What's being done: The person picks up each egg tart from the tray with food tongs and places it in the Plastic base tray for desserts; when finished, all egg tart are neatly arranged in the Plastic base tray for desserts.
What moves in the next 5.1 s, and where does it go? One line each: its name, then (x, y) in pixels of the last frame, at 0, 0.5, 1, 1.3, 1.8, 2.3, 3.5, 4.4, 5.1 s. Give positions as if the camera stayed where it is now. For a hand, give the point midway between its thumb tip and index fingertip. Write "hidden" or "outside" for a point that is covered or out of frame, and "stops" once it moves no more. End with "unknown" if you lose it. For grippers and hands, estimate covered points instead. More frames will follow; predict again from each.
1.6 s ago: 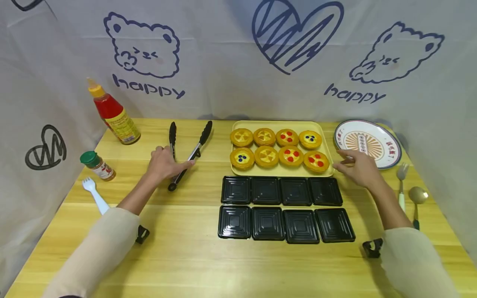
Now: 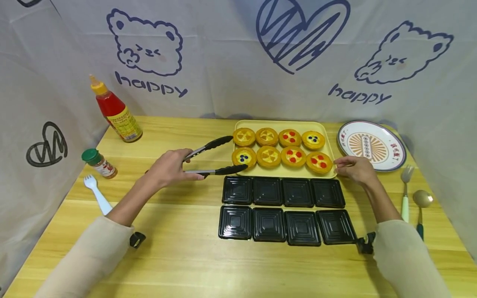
black-tipped metal tongs: (201, 161) (203, 164) (191, 183) (192, 187) (195, 177) (229, 158) (224, 183) (255, 156) (255, 156)
blueberry egg tart: (244, 157) (243, 157) (239, 179) (236, 186) (243, 183) stops
mango egg tart: (268, 156) (268, 156) (268, 156) (268, 156) (268, 156) (268, 156) (268, 185) stops
left hand: (199, 164) (204, 165) (192, 183) (191, 186) (197, 177) (226, 161) (223, 182) (250, 161) (251, 159)

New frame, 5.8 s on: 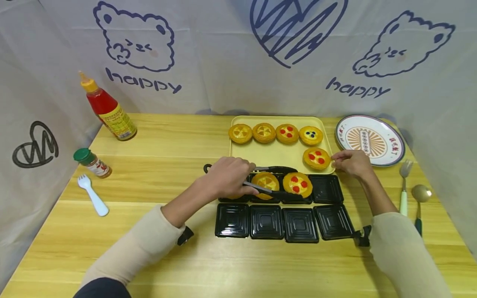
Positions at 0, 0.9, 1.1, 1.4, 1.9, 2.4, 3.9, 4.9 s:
black-tipped metal tongs: (257, 179) (282, 157) (284, 156) (286, 156) (291, 169) (293, 177) (208, 143) (176, 185)
strawberry egg tart: (317, 159) (317, 159) (317, 159) (317, 159) (329, 174) (327, 185) stops
mango egg tart: (240, 133) (240, 133) (240, 133) (240, 133) (240, 133) (240, 133) (240, 135) (231, 182)
left hand: (251, 184) (273, 166) (277, 166) (278, 166) (282, 177) (284, 185) (205, 149) (177, 187)

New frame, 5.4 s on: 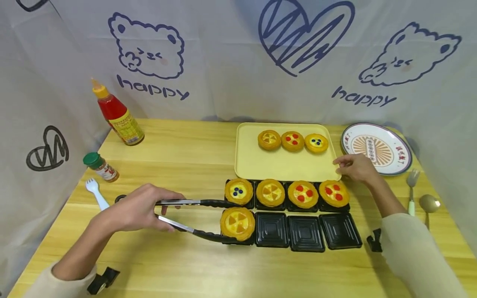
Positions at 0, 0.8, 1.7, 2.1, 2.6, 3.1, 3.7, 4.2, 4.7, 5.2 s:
black-tipped metal tongs: (183, 214) (184, 215) (203, 181) (235, 147) (238, 144) (236, 145) (221, 189) (225, 215) (226, 216) (229, 166)
mango egg tart: (269, 140) (269, 140) (269, 140) (269, 140) (269, 139) (270, 138) (269, 188) (273, 222) (272, 229) (272, 230)
left hand: (182, 211) (186, 213) (202, 182) (230, 152) (235, 151) (232, 151) (217, 190) (221, 211) (222, 213) (227, 171)

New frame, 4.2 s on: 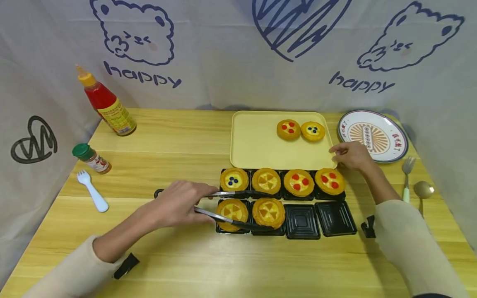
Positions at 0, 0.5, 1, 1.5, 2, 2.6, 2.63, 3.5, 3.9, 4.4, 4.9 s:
black-tipped metal tongs: (220, 206) (221, 208) (223, 157) (248, 133) (258, 131) (252, 131) (251, 132) (257, 202) (260, 207) (257, 200) (264, 153)
strawberry egg tart: (288, 129) (288, 129) (288, 129) (288, 129) (289, 129) (288, 128) (288, 129) (305, 213) (305, 220) stops
left hand: (216, 203) (216, 205) (222, 162) (243, 137) (254, 137) (246, 139) (244, 140) (251, 200) (253, 208) (253, 198) (259, 159)

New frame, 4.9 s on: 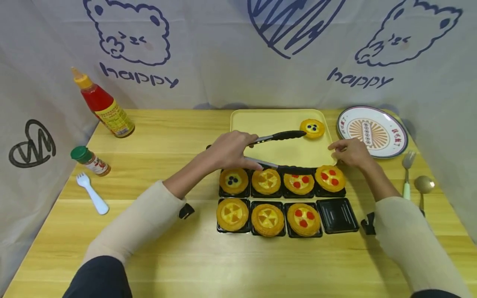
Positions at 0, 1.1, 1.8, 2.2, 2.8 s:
black-tipped metal tongs: (262, 151) (284, 128) (276, 165) (288, 192) (300, 203)
blueberry egg tart: (312, 128) (311, 126) (321, 167) (337, 202) (342, 213)
left hand: (257, 157) (276, 138) (269, 169) (280, 194) (290, 206)

